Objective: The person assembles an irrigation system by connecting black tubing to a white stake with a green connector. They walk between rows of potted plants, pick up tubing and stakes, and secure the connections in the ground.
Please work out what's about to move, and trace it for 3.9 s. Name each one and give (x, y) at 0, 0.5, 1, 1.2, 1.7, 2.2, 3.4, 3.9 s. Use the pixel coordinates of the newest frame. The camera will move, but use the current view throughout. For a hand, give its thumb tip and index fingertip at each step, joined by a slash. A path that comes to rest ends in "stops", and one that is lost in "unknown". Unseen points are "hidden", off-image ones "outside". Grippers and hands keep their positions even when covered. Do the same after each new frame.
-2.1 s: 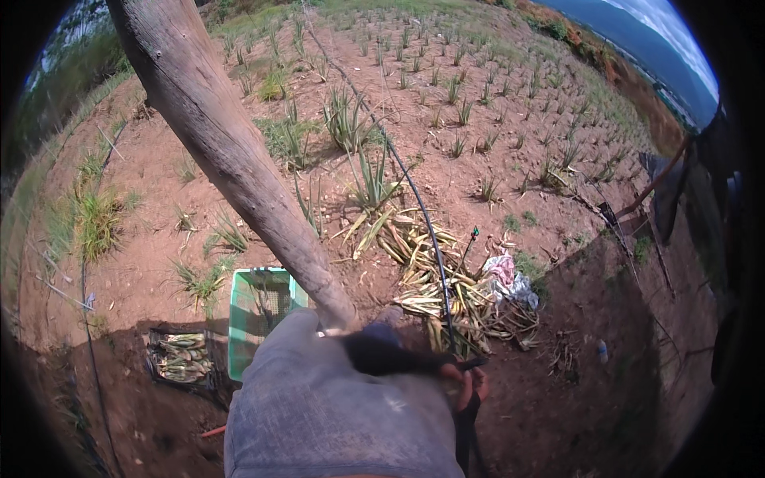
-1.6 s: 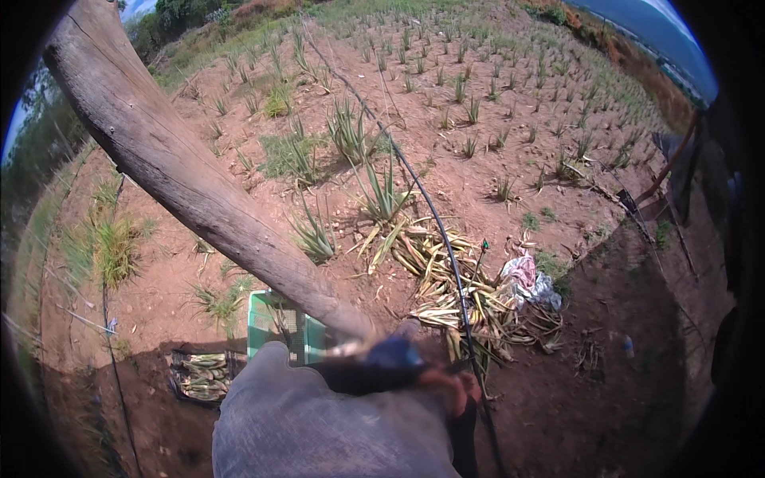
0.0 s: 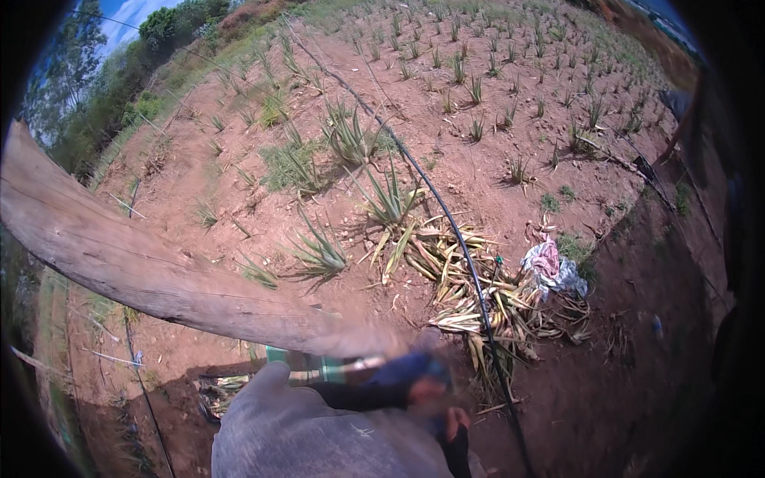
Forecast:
bundle of black zip ties: hidden hidden (445, 381) (437, 387) hidden hidden (421, 372) (446, 401)
left hand: (439, 383)/(437, 396) (451, 383)/(450, 397) (449, 390)/(448, 402) (453, 390)/(441, 405) (459, 369)/(450, 379) (486, 394)/(472, 400) (430, 375)/(431, 388) (444, 412)/(438, 416)
right hand: (450, 409)/(447, 409) (458, 408)/(454, 409) (462, 419)/(456, 421) (461, 416)/(458, 418) (470, 437)/(463, 437) (509, 470)/(507, 461) (463, 422)/(461, 415) (467, 410)/(465, 406)

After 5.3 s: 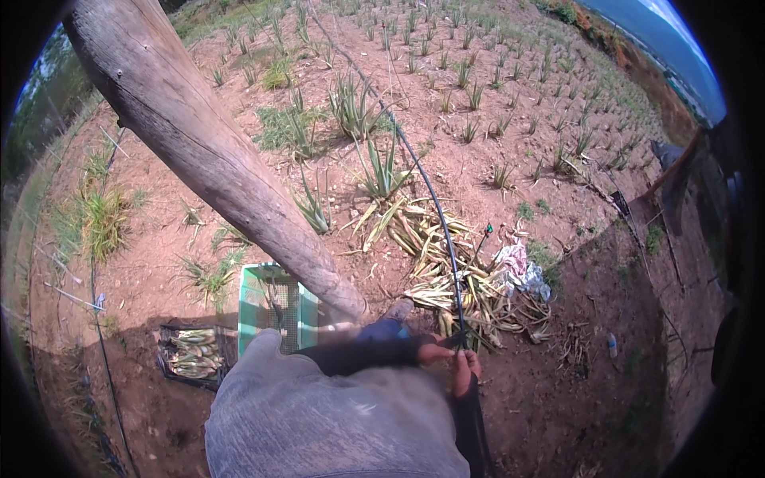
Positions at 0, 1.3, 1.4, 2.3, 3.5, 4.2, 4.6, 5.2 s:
bundle of black zip ties: (452, 342) (454, 321) (463, 312) (464, 325) (458, 322) (423, 268) (341, 207) (307, 231)
left hand: (451, 352)/(447, 357) (451, 331)/(450, 342) (462, 324)/(460, 335) (465, 339)/(462, 347) (465, 333)/(460, 340) (429, 274)/(427, 281) (350, 213)/(349, 219) (318, 227)/(320, 233)
right hand: (462, 352)/(461, 352) (467, 333)/(466, 330) (475, 325)/(471, 323) (480, 335)/(480, 333) (486, 339)/(486, 337) (472, 336)/(475, 329) (452, 243)/(455, 238) (380, 153)/(376, 153)

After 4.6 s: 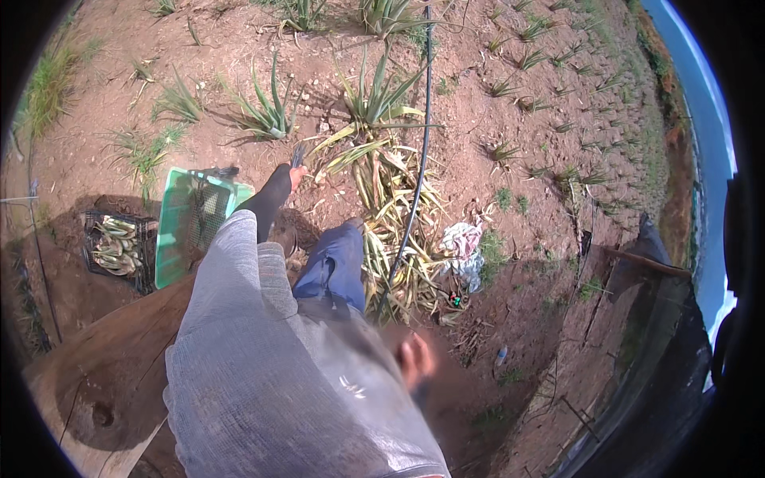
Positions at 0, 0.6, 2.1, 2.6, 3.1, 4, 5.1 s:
bundle of black zip ties: (298, 158) (242, 184) outside outside outside outside outside
left hand: (305, 173)/(303, 178) (257, 182)/(258, 192) outside outside outside outside outside
right hand: (405, 345)/(411, 332) (383, 150)/(378, 139) outside outside outside outside outside

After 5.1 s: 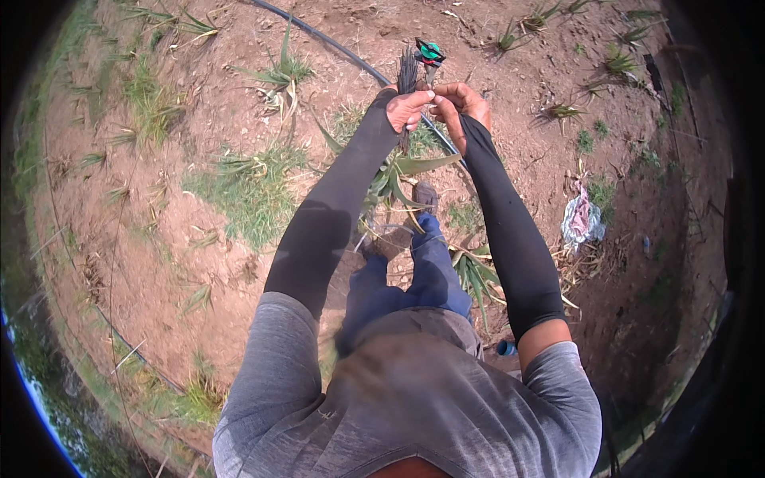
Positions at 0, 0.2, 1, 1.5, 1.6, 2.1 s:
bundle of black zip ties: (408, 75) (414, 74) (403, 61) (408, 61) (399, 63) (410, 95)
left hand: (429, 94)/(430, 100) (432, 94)/(430, 98) (402, 79)/(417, 76) (427, 77)/(427, 83) (418, 76)/(426, 87) (420, 79)/(425, 87)
right hand: (440, 98)/(436, 92) (443, 100)/(439, 91) (457, 81)/(451, 76) (422, 90)/(422, 87) (430, 87)/(436, 81) (435, 83)/(441, 70)

